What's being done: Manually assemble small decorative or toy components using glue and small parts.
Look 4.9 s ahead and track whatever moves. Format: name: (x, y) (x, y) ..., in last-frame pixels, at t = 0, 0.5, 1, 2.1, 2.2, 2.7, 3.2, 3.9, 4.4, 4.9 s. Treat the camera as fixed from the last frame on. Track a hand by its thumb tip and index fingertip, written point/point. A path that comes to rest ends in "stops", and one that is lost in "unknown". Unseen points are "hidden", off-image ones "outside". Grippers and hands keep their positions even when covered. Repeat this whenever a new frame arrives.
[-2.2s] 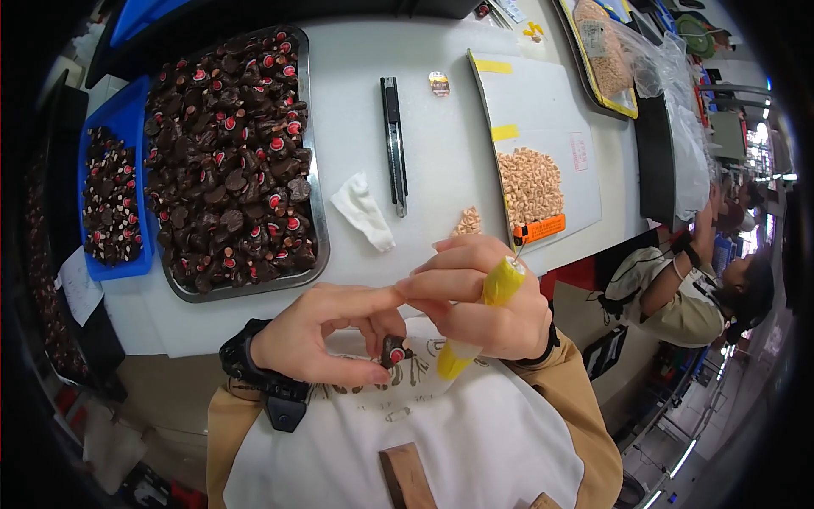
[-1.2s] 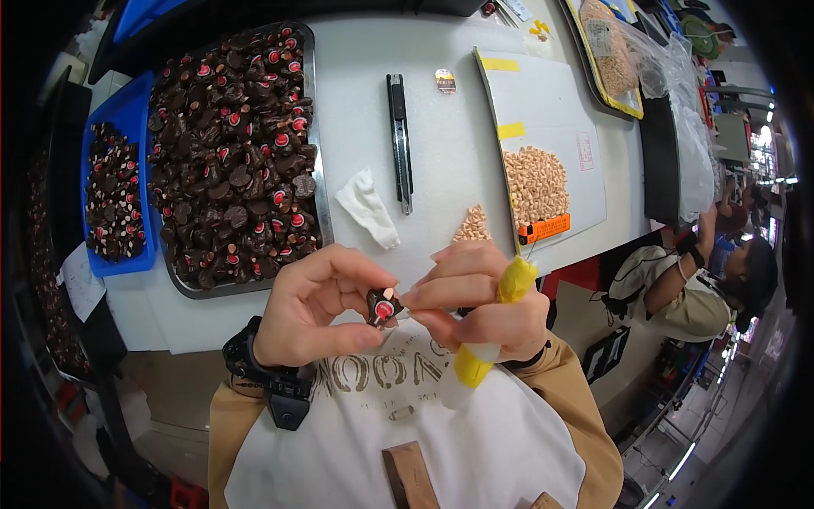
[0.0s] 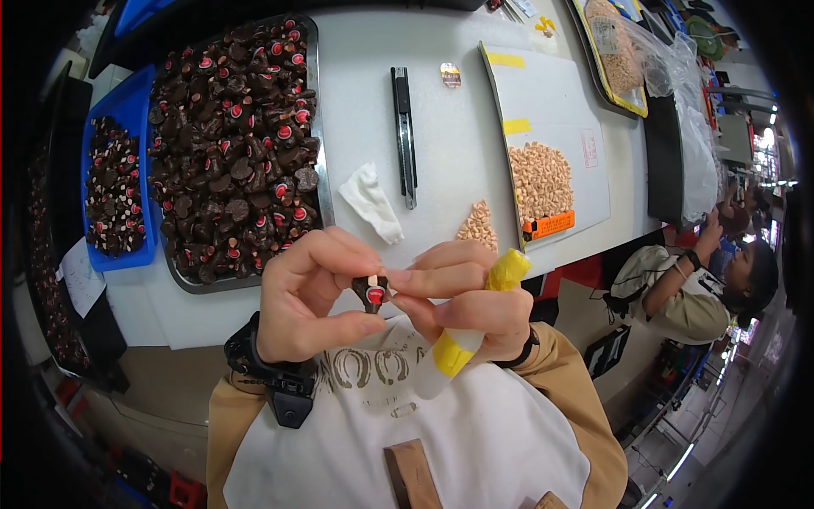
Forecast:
glue bottle with yellow tape: (471, 326) (511, 355) (476, 347) (543, 362) (546, 364) (531, 368) (542, 354) (493, 345) stops
small brown figurine with red mouth: (373, 291) (367, 307) (371, 320) hidden hidden hidden hidden hidden hidden hidden
left hand: (374, 331)/(367, 269) (370, 348)/(367, 271) (367, 359)/(365, 296) (177, 235)/(158, 195) (226, 222)/(213, 187) (226, 229)/(218, 188) (261, 285)/(269, 255) (364, 314)/(355, 280) (364, 330)/(359, 300) (361, 322)/(353, 297)
right hand: (398, 306)/(430, 315) (409, 350)/(466, 343) (408, 341)/(436, 343) (516, 428)/(528, 331) (519, 427)/(532, 333) (504, 428)/(494, 341) (505, 422)/(517, 330) (519, 417)/(442, 308) (495, 382)/(430, 304) (503, 381)/(430, 310)

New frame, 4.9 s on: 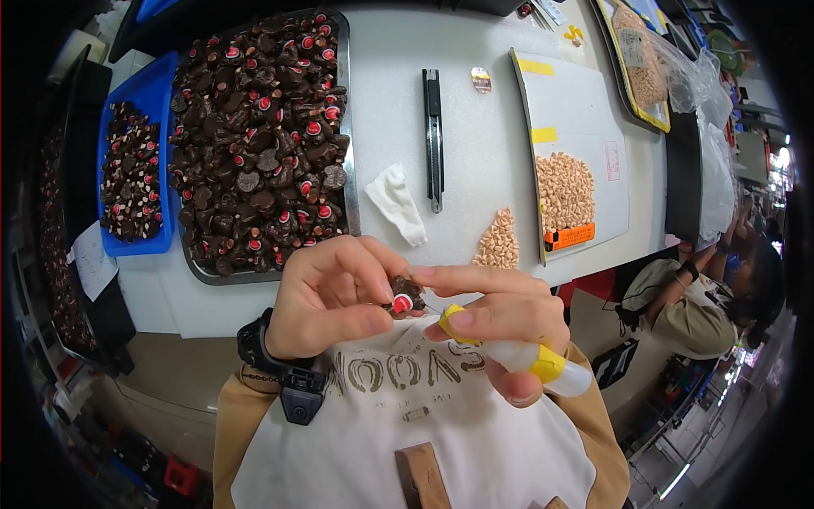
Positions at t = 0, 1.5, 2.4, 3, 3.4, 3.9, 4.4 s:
glue bottle with yellow tape: (515, 351) (526, 221) (545, 268) (493, 314) (490, 315) (577, 319) (610, 172)
small brown figurine with red mouth: (404, 298) (412, 329) (411, 313) (405, 290) (405, 291) (405, 299) (392, 286)
left hand: (383, 325)/(376, 299) (391, 357)/(392, 334) (395, 341)/(386, 303) (399, 318)/(364, 259) (402, 318)/(367, 260) (402, 324)/(411, 257) (392, 314)/(399, 264)
right hand: (523, 392)/(455, 317) (526, 218)/(518, 205) (507, 262)/(515, 256) (436, 289)/(472, 292) (436, 291)/(463, 296) (527, 285)/(550, 286) (598, 169)/(611, 156)

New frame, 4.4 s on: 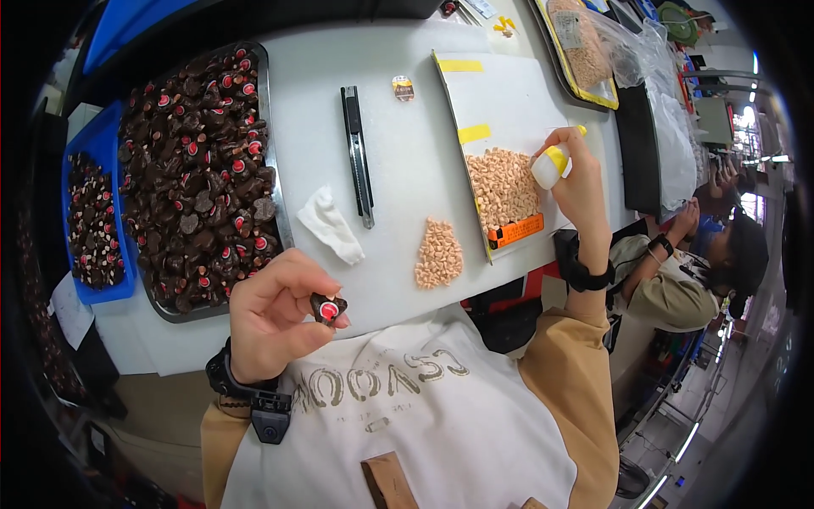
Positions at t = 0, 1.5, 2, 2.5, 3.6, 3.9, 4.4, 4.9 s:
glue bottle with yellow tape: (555, 160) (551, 161) (540, 316) (428, 312) (425, 317) (424, 328) (482, 379) (645, 487)
small brown figurine with red mouth: (327, 308) (340, 317) (356, 347) (352, 360) (344, 332) (342, 325) (349, 350) hidden
left hand: (331, 335)/(331, 287) (340, 342)/(351, 295) (352, 371)/(374, 305) (339, 390)/(364, 282) (345, 343)/(341, 349) (343, 338)/(338, 337) (336, 367)/(327, 360) (90, 259)/(62, 232)
right hand: (542, 159)/(554, 144) (536, 161)/(548, 143) (485, 288)/(503, 288) (380, 321)/(380, 309) (364, 345)/(390, 313) (357, 348)/(379, 310) (414, 423)/(467, 376) unknown

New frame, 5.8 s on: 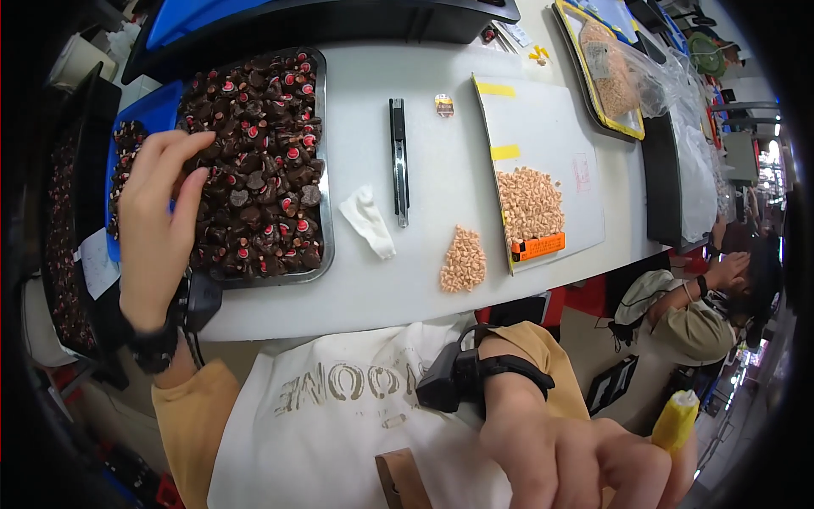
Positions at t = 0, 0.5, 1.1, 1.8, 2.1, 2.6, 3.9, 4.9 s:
glue bottle with yellow tape: (661, 448) (504, 360) (465, 328) (459, 326) (461, 327) (485, 345) (469, 290) (478, 316)
small brown figurine with red mouth: hidden (360, 286) (363, 299) (363, 297) (359, 290) (337, 267) (387, 331) (379, 297)
left hand: (197, 180)/(209, 149) (341, 320)/(363, 254) (342, 326)/(363, 272) (338, 317)/(361, 268) (335, 316)/(356, 263) (320, 292)/(337, 239) (369, 351)/(405, 262) (367, 325)/(383, 260)
right hand: outside (511, 443)/(490, 338) (516, 389)/(411, 299) (485, 370)/(406, 300) (487, 367)/(409, 301) (499, 401)/(435, 320) (417, 293)/(422, 264) (415, 301)/(432, 304)

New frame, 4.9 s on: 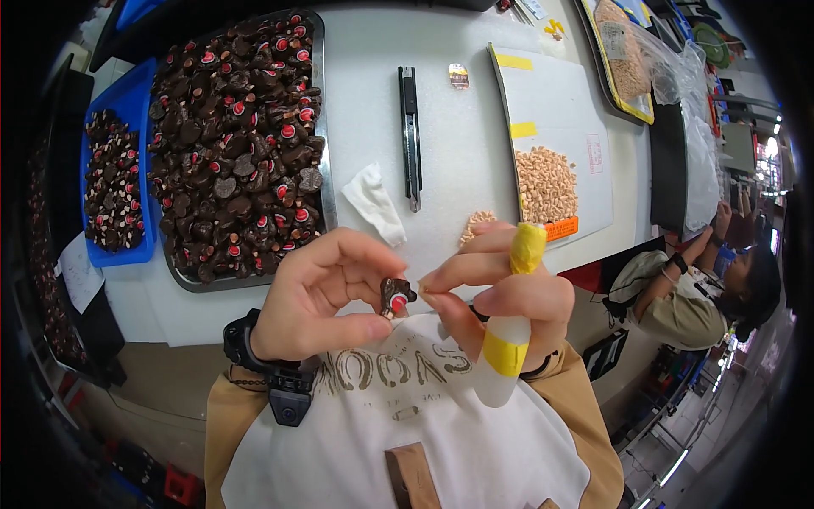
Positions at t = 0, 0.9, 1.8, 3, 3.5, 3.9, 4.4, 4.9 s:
glue bottle with yellow tape: (511, 318) (502, 303) (411, 305) (502, 291) (484, 319) (480, 321) (482, 296) (600, 170)
small brown figurine with red mouth: (397, 296) (394, 285) (346, 246) (408, 327) (377, 284) (375, 288) (385, 287) (380, 301)
left hand: (385, 329)/(400, 253) (382, 319)/(390, 260) (323, 277)/(344, 201) (383, 357)/(417, 273) (377, 308)/(366, 288) (368, 307)/(364, 295) (383, 305)/(385, 297) (374, 332)/(390, 284)
right hand: (438, 300)/(462, 308) (434, 283)/(468, 274) (372, 294)/(375, 283) (419, 287)/(464, 269) (397, 316)/(453, 302) (391, 317)/(450, 303) (399, 308)/(454, 270) (585, 166)/(597, 150)

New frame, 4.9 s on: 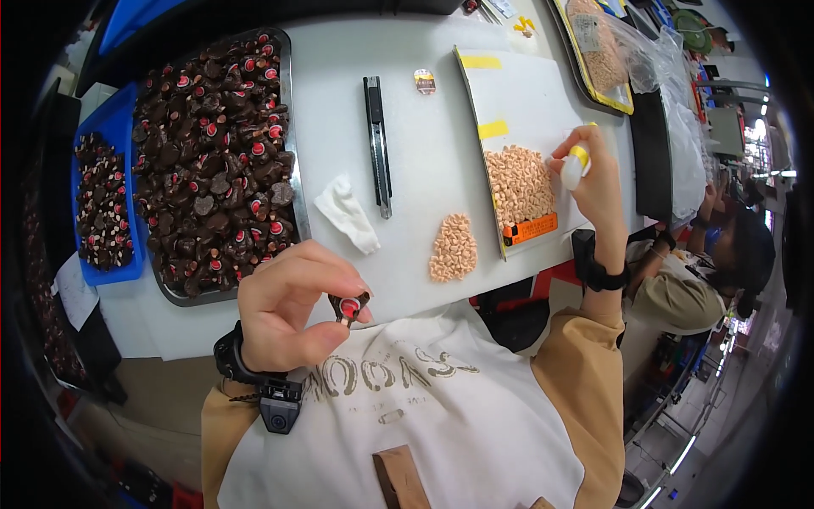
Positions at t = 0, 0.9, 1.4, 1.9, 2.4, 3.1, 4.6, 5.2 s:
glue bottle with yellow tape: (576, 163) (461, 326) (457, 321) (466, 325) (460, 332) (495, 368) (526, 364) (477, 357)
small brown figurine with red mouth: (348, 307) (362, 303) (358, 292) (352, 296) (353, 302) (356, 323) hidden hidden
small brown figurine with red mouth: hidden hidden hidden hidden hidden hidden (355, 282) (359, 319)
left hand: (345, 337)/(357, 289) (348, 330)/(367, 269) (348, 319)/(358, 256) (349, 331)/(351, 270) (347, 336)/(348, 278) (349, 359)/(364, 298) (336, 310)/(352, 282) (345, 356)/(355, 291)
right hand: (561, 160)/(572, 142) (386, 306)/(433, 304) (391, 300)/(413, 308) (379, 310)/(442, 298) (384, 311)/(415, 322) (406, 358)/(491, 349) (498, 447)/(520, 352) (515, 431)/(438, 337)

